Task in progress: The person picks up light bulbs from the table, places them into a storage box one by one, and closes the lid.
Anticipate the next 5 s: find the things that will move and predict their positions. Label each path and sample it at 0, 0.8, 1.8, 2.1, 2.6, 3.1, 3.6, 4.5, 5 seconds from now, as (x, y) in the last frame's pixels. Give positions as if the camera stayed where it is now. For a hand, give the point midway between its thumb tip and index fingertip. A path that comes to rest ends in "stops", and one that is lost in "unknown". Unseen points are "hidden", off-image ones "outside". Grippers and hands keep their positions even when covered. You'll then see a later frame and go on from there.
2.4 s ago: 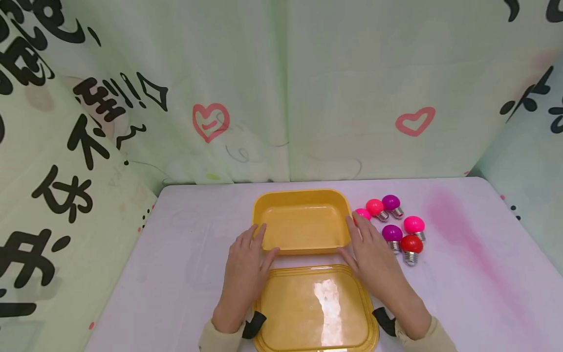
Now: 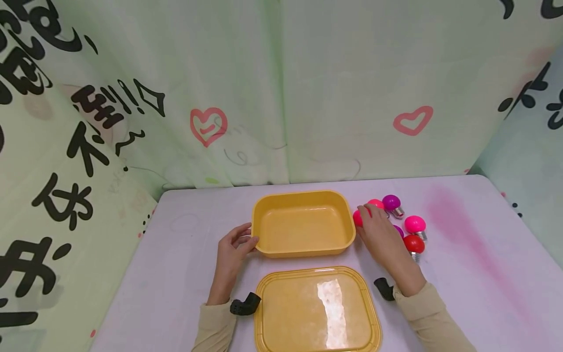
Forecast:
pink light bulb: (359, 218) (358, 218) (359, 214) (358, 211) (348, 210) (334, 214) (327, 221) (325, 223) (337, 222)
right hand: (364, 220) (364, 220) (362, 215) (362, 211) (350, 210) (338, 213) (332, 220) (330, 221) (335, 212)

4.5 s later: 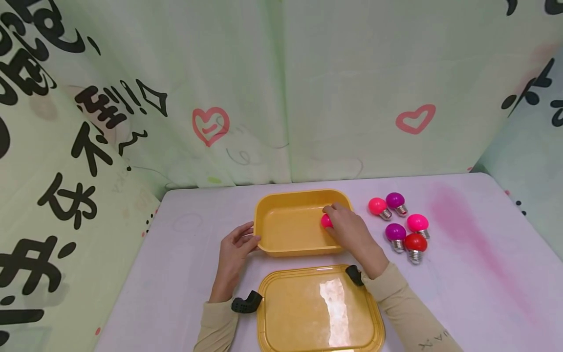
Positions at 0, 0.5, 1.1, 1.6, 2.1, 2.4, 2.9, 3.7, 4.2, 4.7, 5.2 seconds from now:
pink light bulb: (327, 222) (339, 221) stops
coral-pink light bulb: (379, 207) (379, 207) (379, 207) (379, 207) (379, 207) (379, 207) (373, 207) (370, 206) (362, 200) (349, 203) (334, 213)
right hand: (332, 219) (337, 211) (350, 207) (362, 206) (369, 206) (373, 205) (376, 208) (372, 205) (364, 200) (351, 202) (337, 211)

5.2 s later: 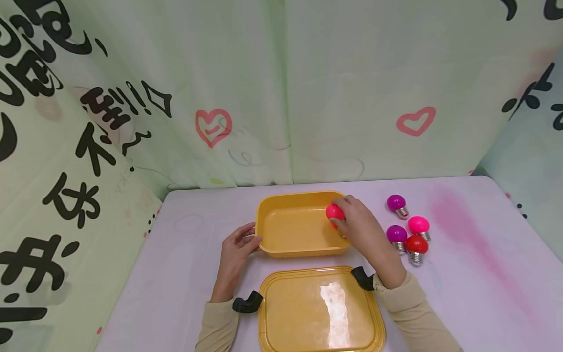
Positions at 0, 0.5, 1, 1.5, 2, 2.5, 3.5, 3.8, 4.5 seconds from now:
coral-pink light bulb: (335, 214) (326, 223) (322, 226) stops
right hand: (339, 212) (329, 220) (327, 225) (325, 224) (331, 222) (346, 217) (378, 219) (385, 222) (393, 230)

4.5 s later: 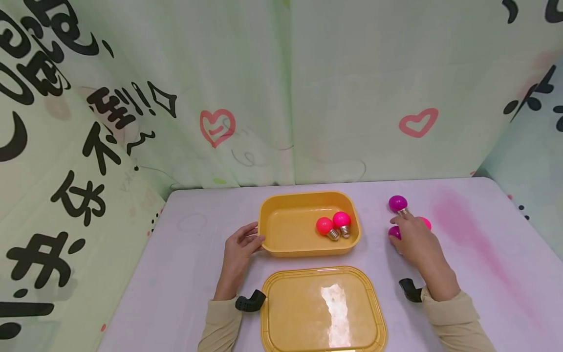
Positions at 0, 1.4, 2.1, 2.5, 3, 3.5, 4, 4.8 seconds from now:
purple light bulb: (395, 234) (369, 219) (348, 219) (331, 222) (316, 226) (308, 228) (305, 230) (303, 234)
right hand: (395, 230) (369, 218) (348, 218) (333, 221) (317, 225) (310, 228) stops

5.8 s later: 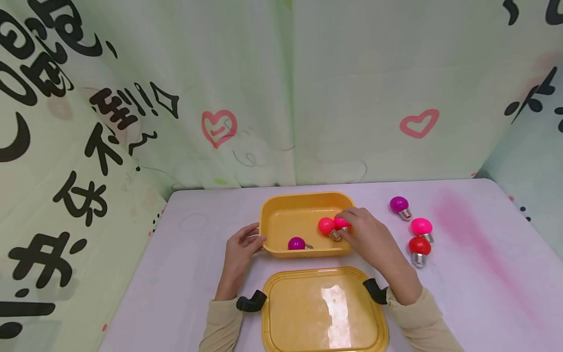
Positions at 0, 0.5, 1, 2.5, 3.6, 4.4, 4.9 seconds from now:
red light bulb: (420, 249) (420, 249) hidden (418, 248) (399, 234) (366, 224) (351, 223)
right hand: (345, 226) (372, 226) (395, 230) (418, 246) (396, 232) (367, 222) (352, 221)

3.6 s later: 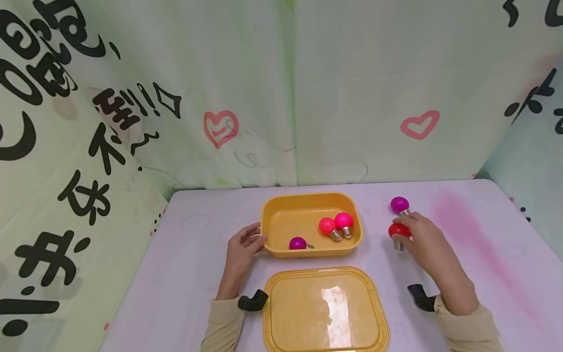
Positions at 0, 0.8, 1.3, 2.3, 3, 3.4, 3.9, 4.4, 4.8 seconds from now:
red light bulb: (399, 234) (367, 224) (352, 223) (315, 229) (309, 230) stops
right hand: (397, 232) (368, 222) (353, 221) (318, 228) (311, 229) (311, 229) (322, 226) (342, 223) (359, 223)

